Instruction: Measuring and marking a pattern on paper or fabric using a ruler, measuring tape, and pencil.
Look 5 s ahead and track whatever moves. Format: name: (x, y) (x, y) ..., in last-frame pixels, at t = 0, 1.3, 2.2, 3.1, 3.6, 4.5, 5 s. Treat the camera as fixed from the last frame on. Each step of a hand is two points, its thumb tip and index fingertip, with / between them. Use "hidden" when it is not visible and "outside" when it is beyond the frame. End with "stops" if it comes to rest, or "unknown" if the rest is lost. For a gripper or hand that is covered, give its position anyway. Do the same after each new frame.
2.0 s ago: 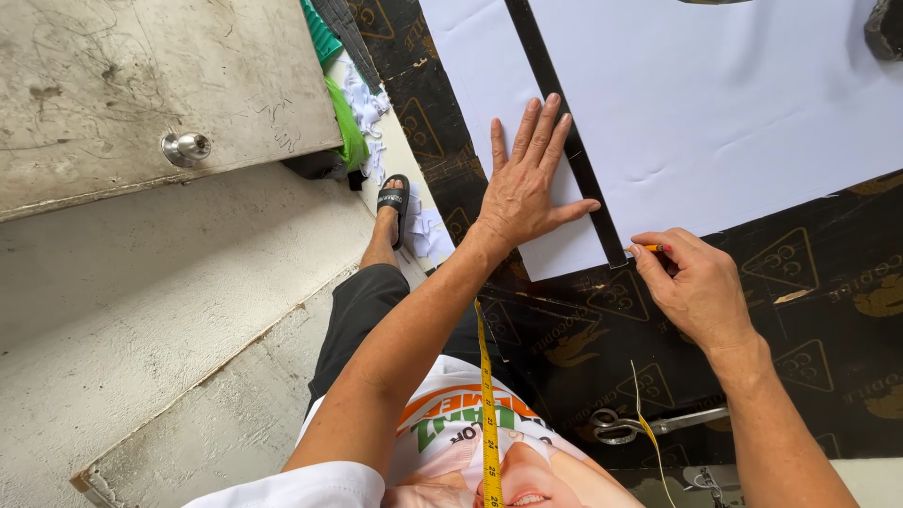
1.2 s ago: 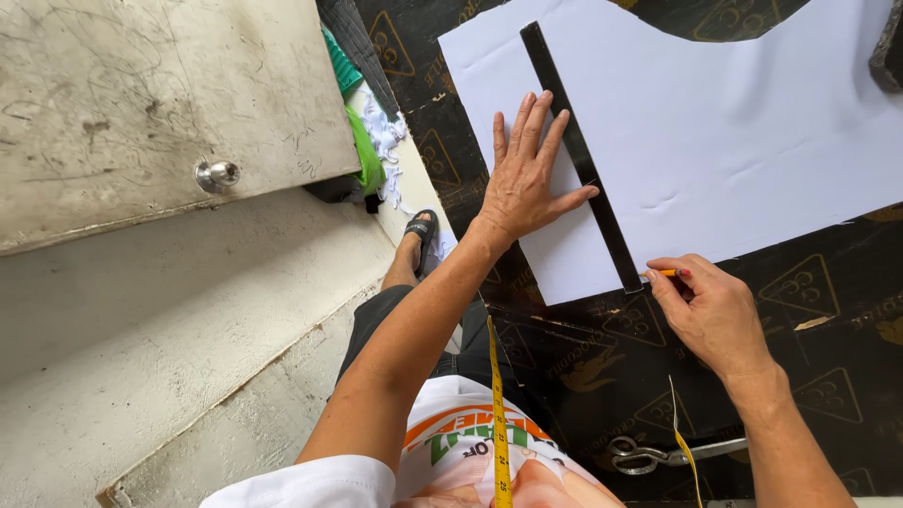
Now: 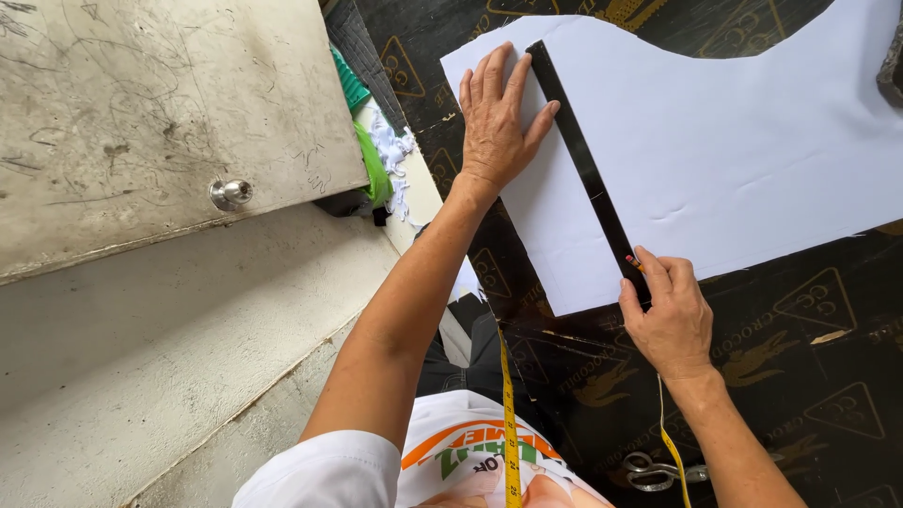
long black ruler: (591, 174) (587, 167) (590, 164) (599, 193) (593, 178) (571, 175) (548, 193)
yellow pencil: (634, 262) (681, 288) outside (660, 307) (652, 289) (635, 321) (636, 283)
left hand: (554, 103)/(529, 58) (605, 197)/(566, 108) (603, 190)/(562, 101) (608, 199)/(567, 110) (491, 163)/(464, 108) (540, 201)/(518, 142) (582, 254)/(551, 178)
right hand: (627, 283)/(640, 249) (670, 287)/(667, 282) outside (633, 305)/(658, 298) (636, 295)/(654, 293) (603, 304)/(613, 296) (624, 288)/(631, 260)

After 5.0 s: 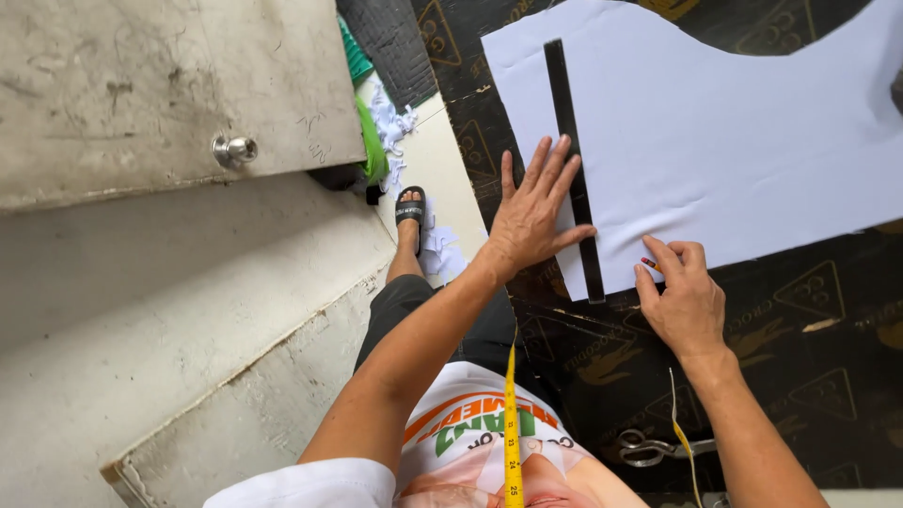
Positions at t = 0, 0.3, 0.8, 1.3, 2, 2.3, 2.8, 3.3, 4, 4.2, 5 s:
yellow pencil: (650, 264) (650, 265) (639, 303) (626, 311) (625, 312) (622, 311) (623, 313) (624, 312) (685, 295) (667, 283) (642, 273)
left hand: (602, 233)/(579, 156) (606, 232)/(572, 162) (595, 219)/(572, 147) (597, 216)/(570, 142) (576, 158)/(546, 90) (576, 159)/(549, 93) (563, 69)/(550, 22) (567, 150)/(545, 85) (587, 187)/(558, 106) stops
right hand: (638, 268)/(647, 241) (637, 273)/(646, 243) (648, 302)/(637, 286) (631, 309)/(622, 286) (632, 310)/(620, 284) (631, 310)/(619, 285) (633, 313)/(620, 287) (635, 311)/(620, 285) (692, 281)/(675, 281) (664, 283)/(657, 278) (633, 274)/(630, 276)

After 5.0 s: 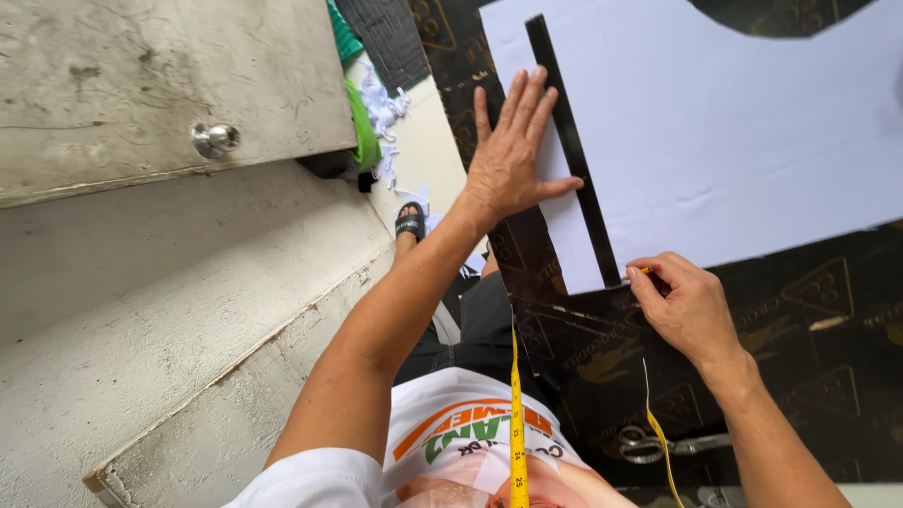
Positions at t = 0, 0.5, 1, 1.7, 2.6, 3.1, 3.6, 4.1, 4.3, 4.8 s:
long black ruler: (573, 151) (575, 152) (578, 152) (595, 180) (666, 371) stops
yellow pencil: (642, 271) (589, 84) outside hidden hidden (502, 266) (589, 315) (546, 306) (550, 305) (596, 306)
yellow measuring tape: hidden hidden hidden hidden (362, 246) (315, 179) (453, 282) (627, 389) (627, 375) (627, 271)
left hand: (583, 182)/(553, 86) (582, 179)/(552, 82) (584, 174)/(556, 80) (501, 140)/(524, 83) (418, 211)/(429, 202) (429, 209)/(427, 216) (488, 258)/(501, 273) (638, 264)/(630, 278) (619, 242)/(600, 234) (646, 232)/(642, 228)
right hand: (633, 272)/(629, 273) (572, 87)/(594, 110) outside/(626, 8) (574, 280)/(583, 286) (440, 208)/(419, 217) (536, 242)/(537, 210) (582, 281)/(590, 264) (541, 278)/(549, 269) (546, 275)/(552, 267) (589, 291)/(599, 280)

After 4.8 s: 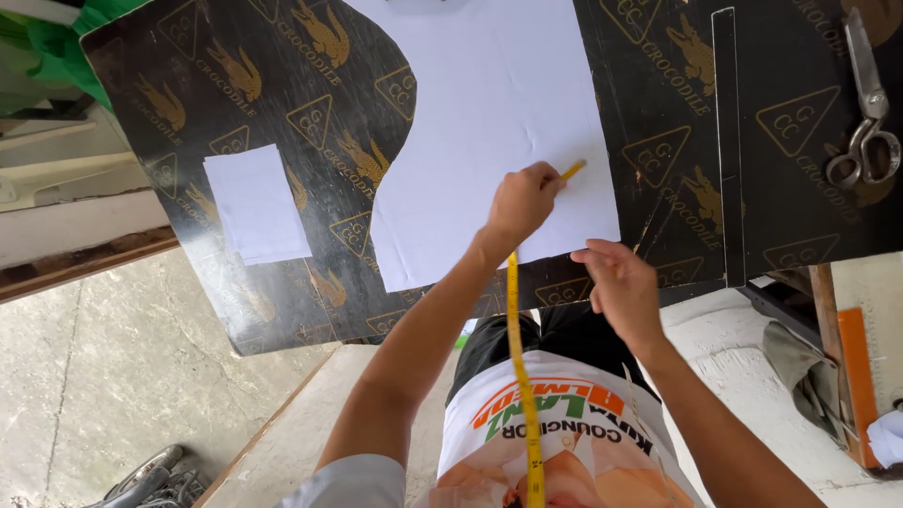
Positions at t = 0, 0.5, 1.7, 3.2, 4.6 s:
yellow pencil: (611, 252) (616, 209) (610, 170) (611, 266) (634, 257)
yellow measuring tape: (514, 310) (508, 286) (502, 275) (527, 336) (523, 346)
left hand: (558, 183)/(557, 181) (562, 158)/(553, 170) (554, 162)/(544, 168) (577, 226)/(562, 233) (576, 229)/(562, 234)
right hand: (593, 257)/(587, 243) (598, 196)/(587, 184) (589, 162)/(585, 159) (602, 255)/(595, 239) (619, 240)/(616, 226)

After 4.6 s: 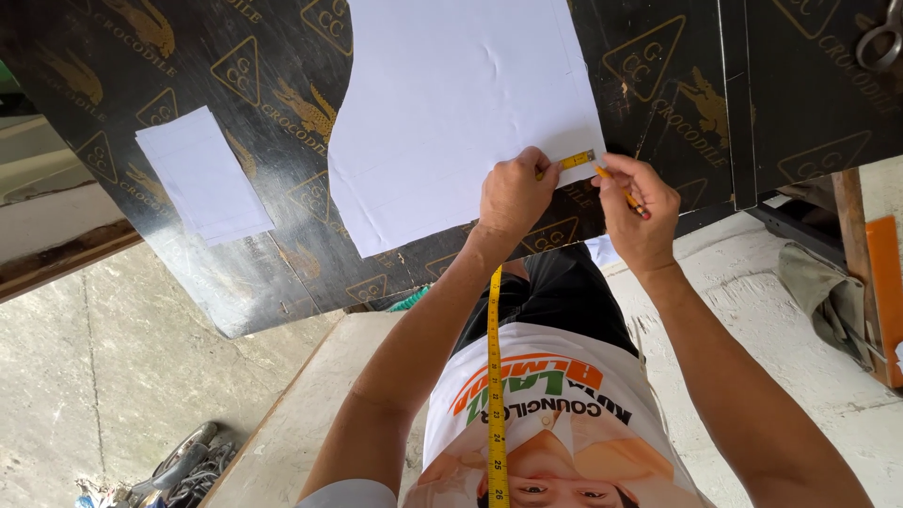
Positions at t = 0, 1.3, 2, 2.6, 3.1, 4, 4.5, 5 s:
long black ruler: (736, 71) (738, 53) (565, 158) (559, 155) (559, 153) (571, 187) (708, 57) (690, 75)
yellow pencil: (622, 192) (755, 181) (631, 266) (680, 215) (594, 112) (607, 276) (712, 159) (633, 295)
yellow measuring tape: (494, 310) (476, 386) (553, 367) (553, 367) (553, 367) (553, 367) (569, 374) (544, 398)
left hand: (557, 167)/(542, 176) (559, 255)/(548, 265) (574, 169)/(544, 114) (579, 172)/(547, 108) (579, 173)/(546, 108) (590, 198)/(561, 137) (590, 316)/(575, 293) (569, 316)/(571, 302)
right hand: (603, 174)/(599, 157) (727, 173)/(759, 154) (605, 268)/(605, 265) (682, 193)/(655, 204) (594, 110)/(586, 100) (613, 282)/(607, 273) (719, 155)/(720, 151) (584, 285)/(574, 291)

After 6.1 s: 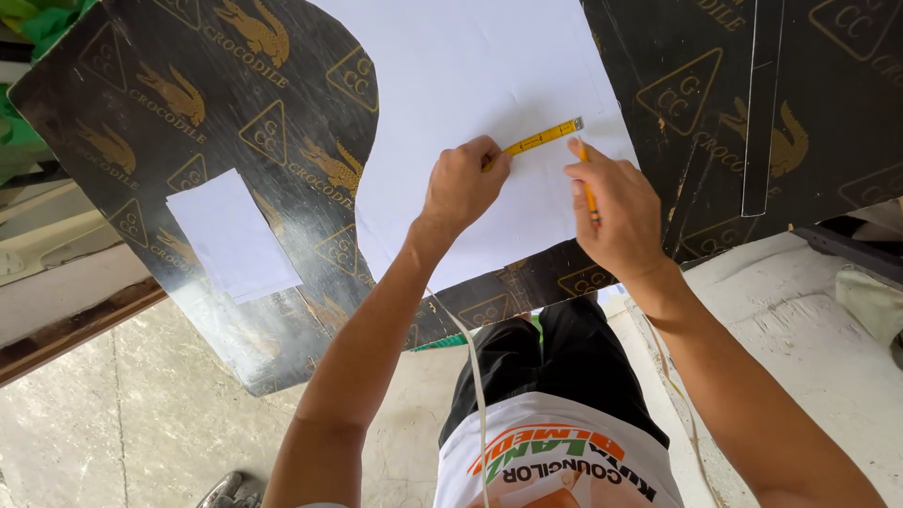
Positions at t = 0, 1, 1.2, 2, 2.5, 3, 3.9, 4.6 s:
yellow pencil: (588, 183) (574, 175) (572, 172) (513, 179) (510, 183) (555, 268) (609, 249) (609, 280)
yellow measuring tape: (529, 143) (475, 160) (457, 167) (448, 168) (451, 164) (500, 255) (560, 253) (519, 267)
left hand: (504, 159)/(498, 170) (460, 170)/(453, 180) (464, 170)/(452, 183) (465, 173)/(455, 182) (466, 174)/(454, 182) (515, 238)/(501, 244) stops
right hand: (577, 181)/(566, 171) (561, 171)/(555, 155) (558, 168)/(554, 152) (492, 172)/(489, 174) (491, 171)/(487, 175) (539, 263)/(531, 241) (591, 251)/(590, 228) (585, 255)/(576, 230)

